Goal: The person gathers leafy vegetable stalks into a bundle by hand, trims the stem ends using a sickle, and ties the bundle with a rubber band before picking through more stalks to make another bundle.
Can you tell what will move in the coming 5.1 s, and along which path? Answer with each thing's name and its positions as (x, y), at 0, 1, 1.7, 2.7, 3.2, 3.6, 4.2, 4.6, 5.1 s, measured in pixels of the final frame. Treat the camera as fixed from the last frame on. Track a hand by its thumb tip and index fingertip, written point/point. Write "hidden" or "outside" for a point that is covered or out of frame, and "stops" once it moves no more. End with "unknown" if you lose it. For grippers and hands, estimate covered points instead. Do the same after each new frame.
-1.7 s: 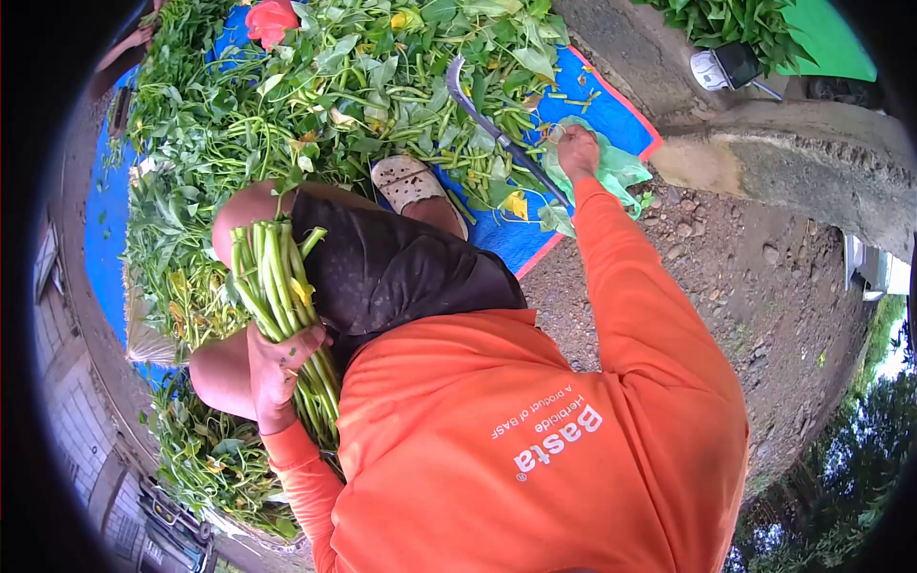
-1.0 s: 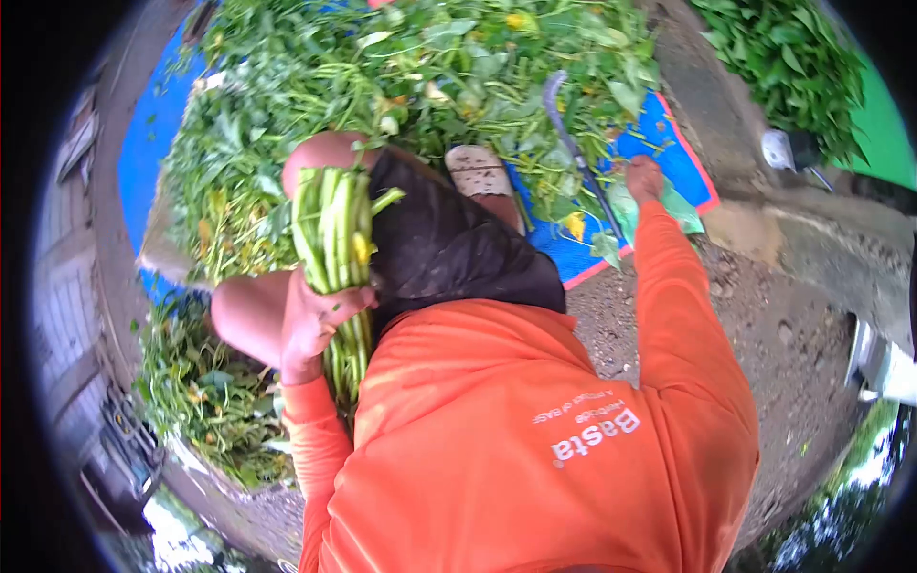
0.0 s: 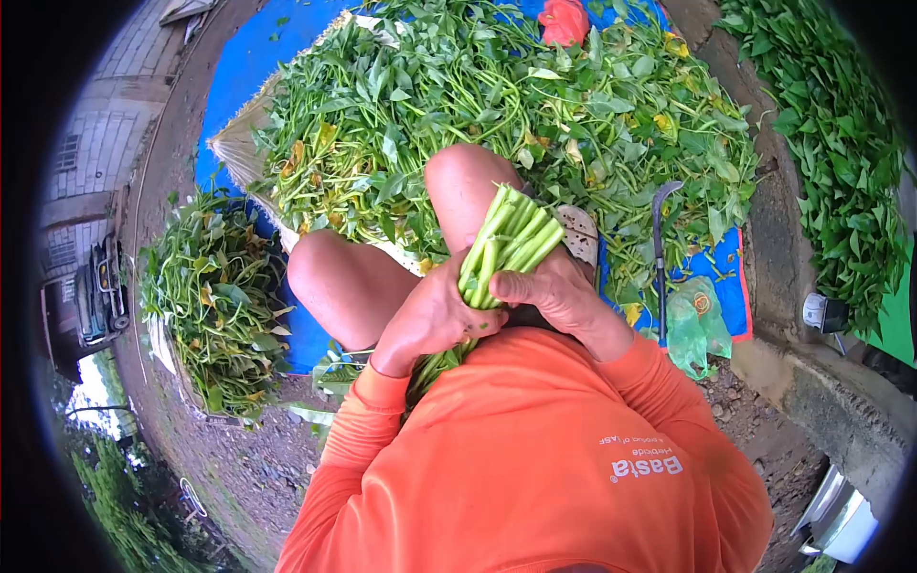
bundle of trimmed green stalks: (484, 279) (468, 300) (514, 285) (458, 290) (462, 297) (454, 283) (391, 302) (279, 272) (314, 257)
yellow rubber band: hidden (451, 226) (499, 232) (483, 274) (472, 282) (473, 261) (404, 269) (263, 215) (299, 212)
left hand: (501, 316)/(500, 263) (457, 186)/(493, 217) (512, 214)/(497, 244) (415, 237)/(440, 268) (471, 323)/(464, 260) (486, 298)/(483, 262) (382, 327)/(455, 304) (310, 273)/(305, 202) (345, 278)/(313, 196)
right hand: (492, 285)/(474, 244) (478, 266)/(488, 214) (621, 237)/(586, 210) (568, 228)/(506, 256) (492, 221)/(462, 246) (502, 243)/(496, 222) (408, 232)/(376, 172) (220, 190)/(239, 111) (267, 103)/(268, 107)

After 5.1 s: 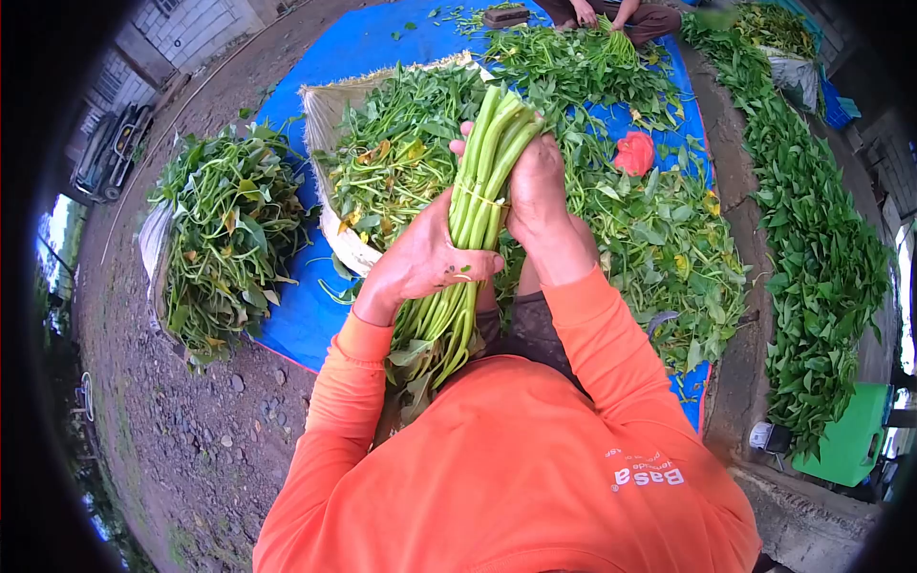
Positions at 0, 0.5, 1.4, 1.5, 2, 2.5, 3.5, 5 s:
bundle of trimmed green stalks: (470, 236) (377, 233) (474, 295) (480, 292) (472, 287) (422, 269) (628, 134) hidden
yellow rubber band: (481, 198) (387, 157) (501, 247) (505, 241) (497, 260) (430, 245) outside hidden
left hand: (498, 263)/(489, 194) (409, 212)/(402, 168) (503, 294)/(492, 278) (502, 294)/(481, 273) (502, 292)/(515, 274) (446, 286)/(438, 225) (517, 7)/outside (452, 109)/(452, 113)
right hand: (517, 113)/(498, 111) (425, 48)/(438, 36) (515, 266)/(515, 269) (518, 258)/(518, 262) (530, 258)/(520, 208) (465, 182)/(492, 144) (571, 325)/(675, 100) (624, 164)/(626, 166)

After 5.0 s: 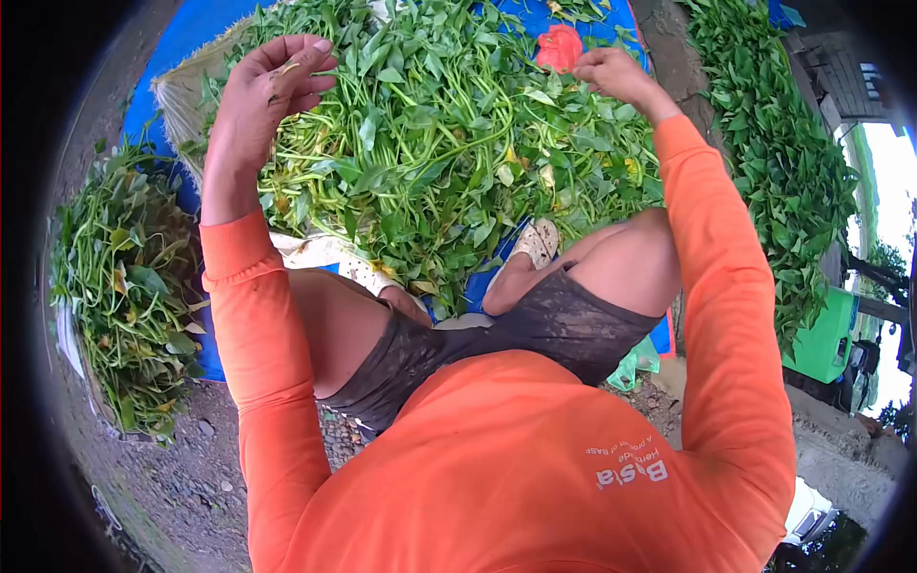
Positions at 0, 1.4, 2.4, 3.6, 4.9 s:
loose bunch of leafy stalks: hidden (390, 119) (373, 80) (341, 66) (372, 90)
left hand: (323, 42)/(325, 47) (270, 72)/(266, 77) (361, 52)/(384, 62) (344, 46)/(356, 68) (368, 79)/(389, 86)
right hand: (573, 72)/(575, 73) (444, 143)/(453, 136) (419, 198)/(406, 195) (528, 85)/(524, 79) (418, 156)/(419, 145)

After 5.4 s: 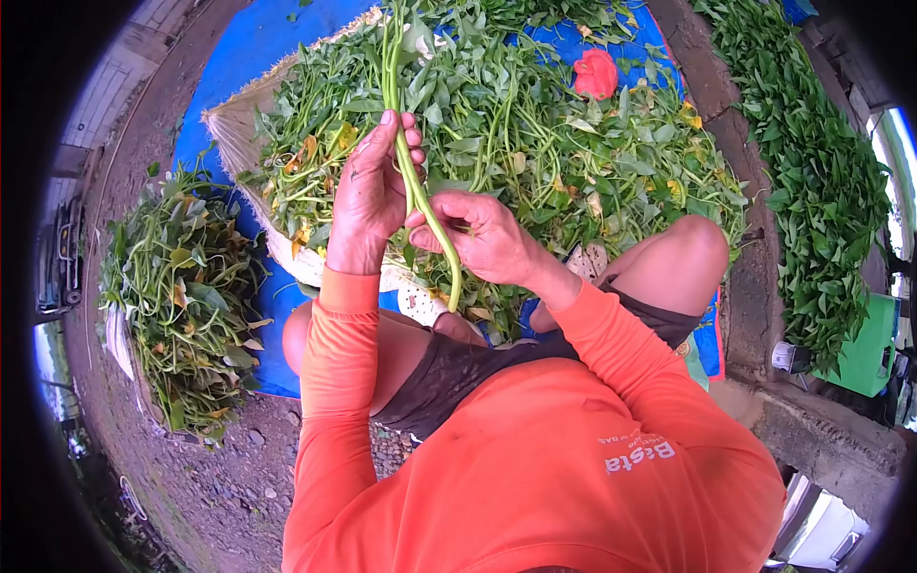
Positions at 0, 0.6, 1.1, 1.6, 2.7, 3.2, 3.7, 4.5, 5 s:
loose bunch of leafy stalks: (397, 129) (364, 115) (345, 106) (329, 111) (419, 171) (418, 174) (414, 170) (402, 157) (254, 159)
left hand: (383, 118)/(410, 119) (352, 106)/(370, 104) (333, 89)/(351, 90) (323, 95)/(340, 99) (429, 158)/(438, 176) (419, 148)/(432, 164) (417, 151)/(427, 167) (409, 128)/(414, 147) (241, 135)/(261, 136)
right hand: (416, 243)/(411, 226) (488, 178)/(490, 179) (480, 139)/(488, 141) (525, 92)/(514, 89) (463, 212)/(472, 217) (449, 200)/(446, 187) (455, 217)/(452, 218) (509, 190)/(514, 182) (536, 169)/(547, 162)

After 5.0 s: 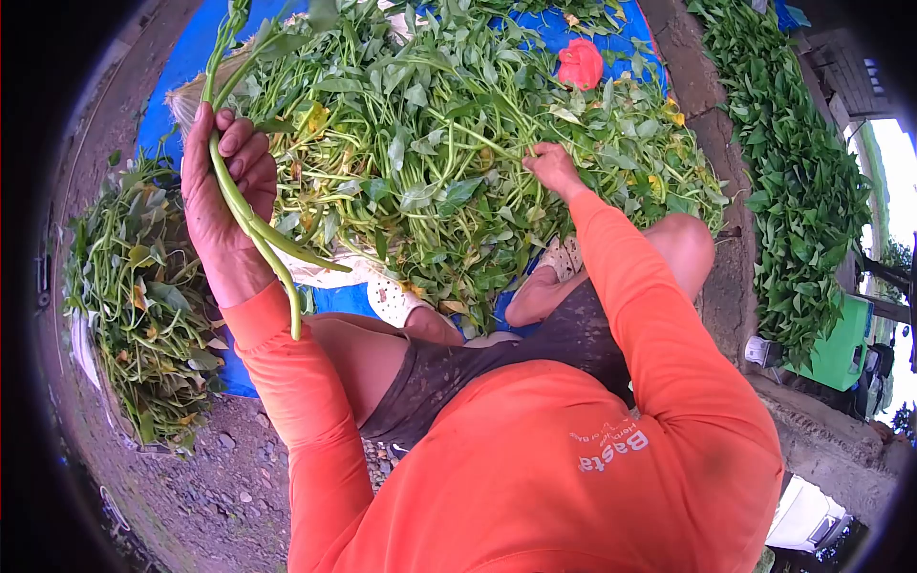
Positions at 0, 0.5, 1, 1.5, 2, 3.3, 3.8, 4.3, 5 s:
loose bunch of leafy stalks: (218, 143) (331, 143) (431, 157) (346, 182) (316, 121) (297, 170) (384, 173) (368, 180) (317, 165)
left hand: (204, 114)/(228, 115) (342, 105)/(344, 139) (436, 135)/(460, 143) (338, 146)/(356, 167) (312, 93)/(330, 105) (307, 136)/(320, 154) (401, 154)/(414, 173) (375, 147)/(388, 164) (306, 132)/(330, 147)
right hand: (518, 158)/(530, 151) (535, 135)/(533, 119) (480, 221)/(472, 195) (462, 254)/(463, 247) (540, 136)/(541, 141) (567, 121)/(567, 116) (468, 206)/(468, 182) (440, 244)/(443, 217) (478, 345)/(475, 342)

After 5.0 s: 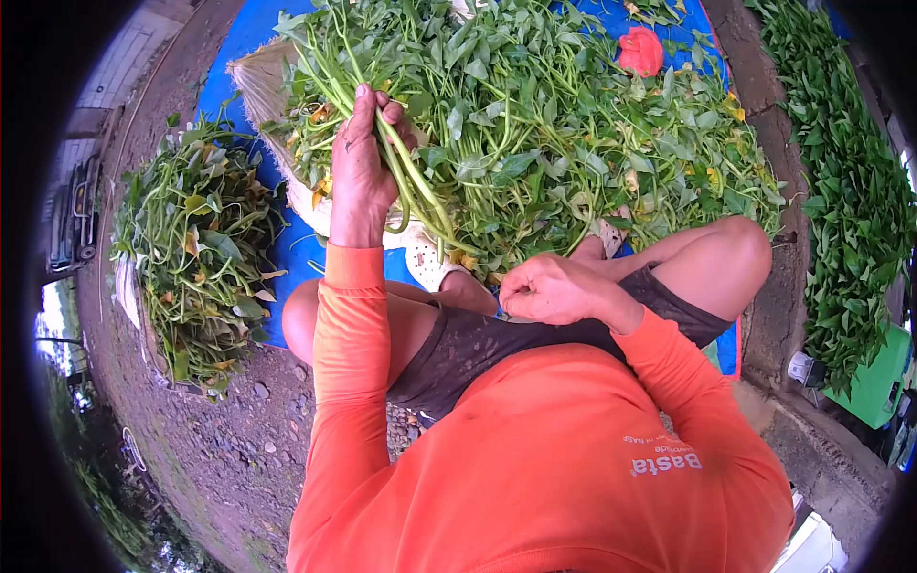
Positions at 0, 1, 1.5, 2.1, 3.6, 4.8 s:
loose bunch of leafy stalks: (370, 117) (398, 117) (383, 121) (443, 142) (441, 124) (395, 127)
left hand: (360, 88)/(383, 102) (406, 85)/(413, 97) (395, 92)/(401, 105) (463, 120)/(469, 132) (449, 102)/(460, 114) (412, 101)/(414, 120)
right hand: (514, 307)/(513, 305) (587, 201)/(598, 200) (602, 157)/(603, 147) (490, 182)/(489, 151) (618, 162)/(626, 146) (606, 125)/(603, 123)

